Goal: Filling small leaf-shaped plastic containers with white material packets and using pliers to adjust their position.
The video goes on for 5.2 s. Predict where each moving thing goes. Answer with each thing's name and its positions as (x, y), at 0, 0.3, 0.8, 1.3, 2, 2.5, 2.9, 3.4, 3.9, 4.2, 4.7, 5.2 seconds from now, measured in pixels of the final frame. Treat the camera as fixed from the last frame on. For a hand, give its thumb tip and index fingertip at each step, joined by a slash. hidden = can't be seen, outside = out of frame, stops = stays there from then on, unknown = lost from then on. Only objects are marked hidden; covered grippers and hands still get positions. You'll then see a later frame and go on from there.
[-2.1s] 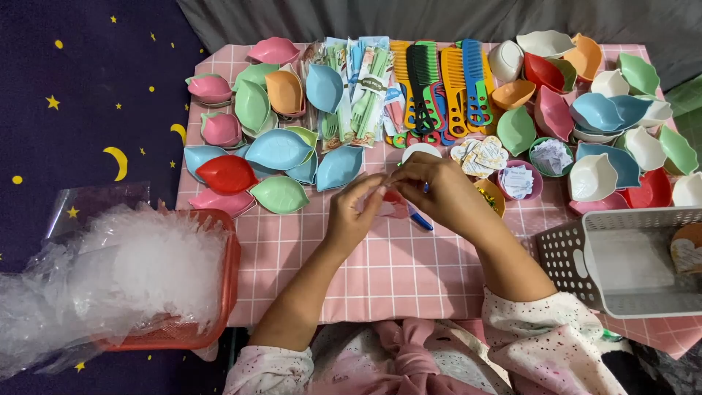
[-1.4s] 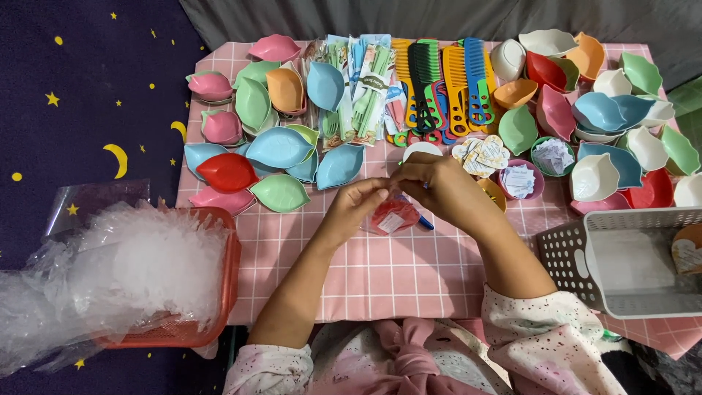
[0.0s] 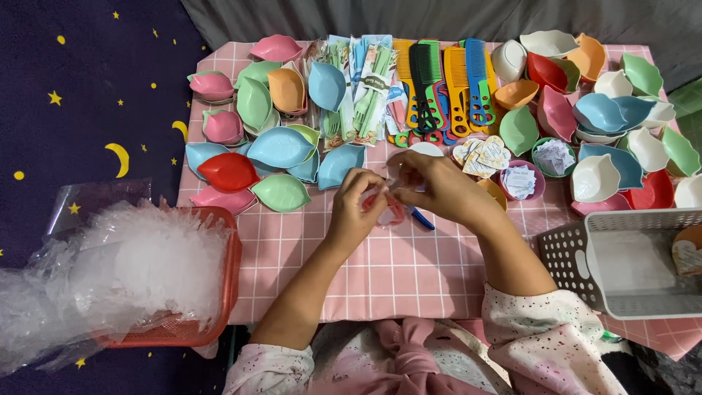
red leaf dish in clear bag: (385, 207) (389, 205) (390, 211) (396, 210) (396, 213) (391, 219) (394, 208) (394, 216) (388, 217) (389, 207) (383, 222) (371, 222)
left hand: (382, 192)/(383, 189) (382, 184)/(383, 183) (380, 187)/(376, 183) (382, 190)/(382, 183) (376, 186)/(376, 187) (375, 184)/(376, 190) (377, 186)/(382, 182) (381, 189)/(380, 188) (371, 186)/(371, 190) (368, 185)/(381, 183) (386, 194)/(387, 168) (385, 195)/(389, 198)
right hand: (395, 195)/(391, 176) (398, 188)/(394, 185) (391, 194)/(389, 191) (395, 189)/(390, 184) (390, 191)/(384, 172) (384, 194)/(386, 188) (394, 189)/(387, 186) (388, 188)/(378, 183) (385, 194)/(382, 188) (378, 188)/(382, 186) (383, 192)/(388, 189) (382, 191)/(387, 193)

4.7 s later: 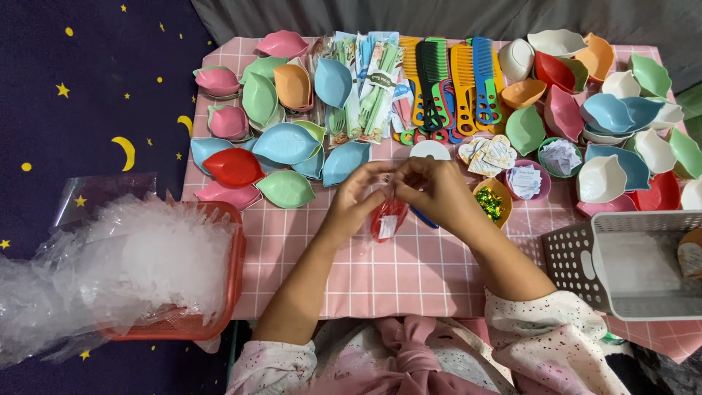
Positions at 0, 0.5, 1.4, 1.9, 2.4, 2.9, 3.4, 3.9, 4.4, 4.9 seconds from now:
red leaf dish in clear bag: (388, 218) (377, 218) (346, 194) (371, 208) (376, 218) (373, 201) (376, 205) (372, 203) (374, 199) (367, 195)
metallic twist tie: hidden hidden (378, 203) (375, 177) (367, 183) (375, 175) stops
left hand: (392, 191)/(393, 165) (391, 192)/(395, 195) (342, 167)/(351, 174) (365, 178)/(369, 181) (364, 180)/(368, 185) (371, 176)/(375, 179) (372, 175)/(374, 168) (372, 177)/(373, 167) (370, 177)/(369, 165) (369, 172)/(365, 167)
right hand: (389, 189)/(394, 186) (388, 187)/(393, 190) (385, 198)/(387, 199) (382, 179)/(381, 183) (373, 192)/(373, 191) (376, 179)/(375, 174) stops

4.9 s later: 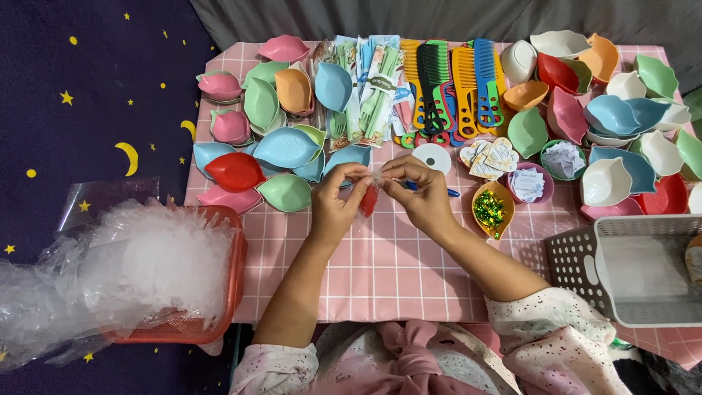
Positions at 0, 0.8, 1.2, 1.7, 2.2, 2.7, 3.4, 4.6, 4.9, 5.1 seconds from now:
red leaf dish in clear bag: (369, 200) (357, 189) (364, 192) (362, 193) (383, 212) (379, 202) (391, 209) stops
left hand: (370, 176)/(366, 172) (377, 182)/(375, 173) (380, 189)/(382, 175) (379, 186)/(379, 178) (387, 192)/(390, 191) (377, 180)/(380, 176) (390, 189)/(392, 179) (372, 176)/(372, 171) stops
right hand: (378, 183)/(377, 178) (379, 180)/(381, 174) (374, 185)/(385, 180) (372, 187)/(380, 182) (385, 175)/(389, 183) (389, 170)/(384, 167) (379, 178)/(380, 176) (376, 185)/(382, 179) stops

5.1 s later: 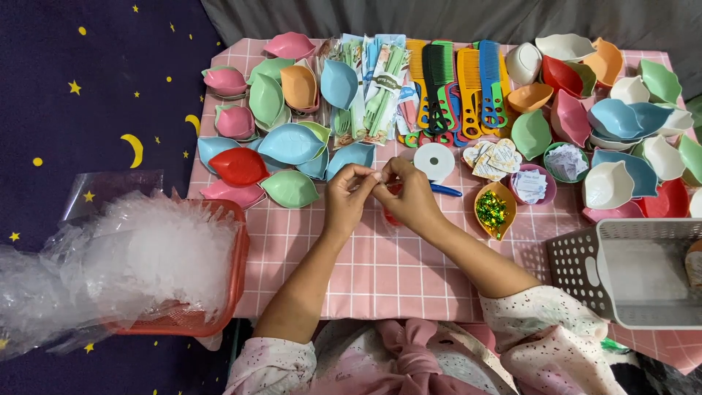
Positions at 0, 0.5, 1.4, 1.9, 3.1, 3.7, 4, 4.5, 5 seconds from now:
red leaf dish in clear bag: (392, 206) (383, 207) (378, 205) (378, 206) (381, 197) (685, 230) outside (619, 238) (612, 234)
left hand: (377, 174)/(377, 172) (369, 172)/(378, 167) (382, 178)/(381, 172) (383, 178)/(383, 175) (392, 184)/(392, 183) (313, 174)/(316, 165) (306, 172)/(312, 165) (307, 168)/(314, 162) (313, 167)/(320, 161)
right hand: (376, 185)/(383, 184) (379, 179)/(378, 182) (385, 166)/(381, 167) (390, 166)/(385, 168) (389, 187)/(393, 156) outside outside (640, 240)/(638, 237) (620, 239)/(620, 229)

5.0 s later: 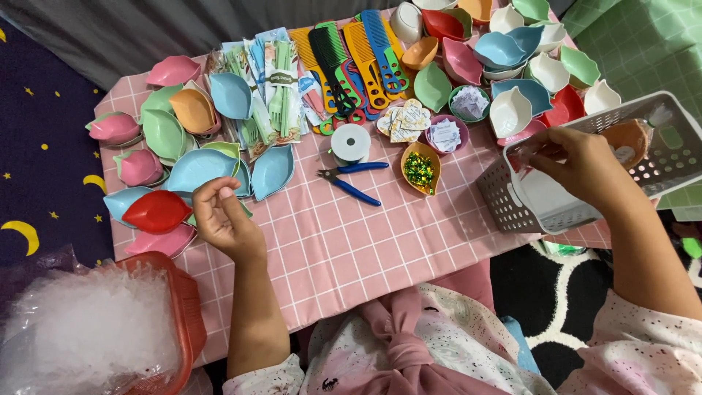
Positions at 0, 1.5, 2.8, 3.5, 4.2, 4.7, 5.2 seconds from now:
white leaf dish: (548, 72) (548, 72) (548, 72) (560, 76) (517, 123) (459, 185) (393, 162)
orange leaf dish in clear bag: (626, 143) (537, 185) (527, 189) stops
clear plastic bag: hidden hidden hidden hidden hidden (153, 331) (258, 282)
left hand: (222, 190)/(229, 182) (223, 189)/(230, 183) (232, 208)/(239, 200) (189, 346)/(142, 369) (113, 349)/(122, 345) (151, 357)/(147, 356) (213, 314)/(215, 294)
right hand: (530, 160)/(528, 151) (558, 194)/(550, 182) (587, 94)/(589, 101) (566, 79)/(585, 85) unknown

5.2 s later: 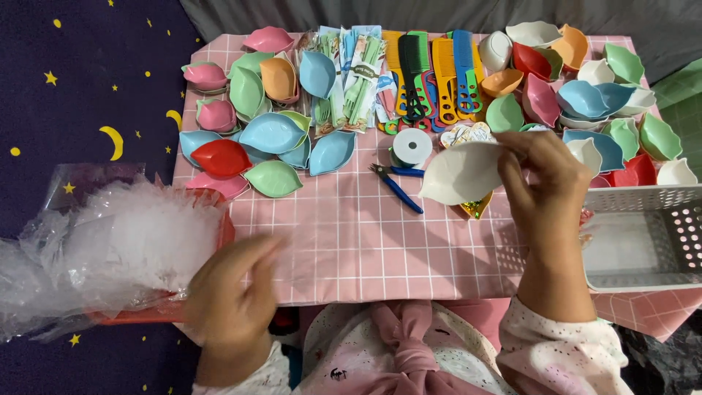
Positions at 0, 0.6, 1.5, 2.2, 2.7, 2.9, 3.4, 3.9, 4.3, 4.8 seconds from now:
white leaf dish: (463, 172) (445, 99) (390, 129) (380, 151) (375, 175) (376, 177) (389, 182) (389, 194) stops
clear plastic bag: (313, 241) (364, 193) (365, 197) (359, 209) (366, 201) (366, 202) (384, 213) stops
left hand: (268, 257)/(273, 240) (366, 162)/(370, 164) (364, 162)/(368, 166) (366, 179)/(357, 139) (363, 174)/(358, 141) (363, 172)/(359, 143) (378, 192)/(384, 180) stops
right hand: (511, 155)/(498, 139) (442, 120)/(446, 84) (398, 132)/(395, 113) (396, 147)/(380, 112) (380, 155)/(367, 137) (388, 157)/(373, 144) (401, 158)/(393, 152) (508, 133)/(508, 126) (538, 153)/(539, 150) (502, 170)/(518, 165)

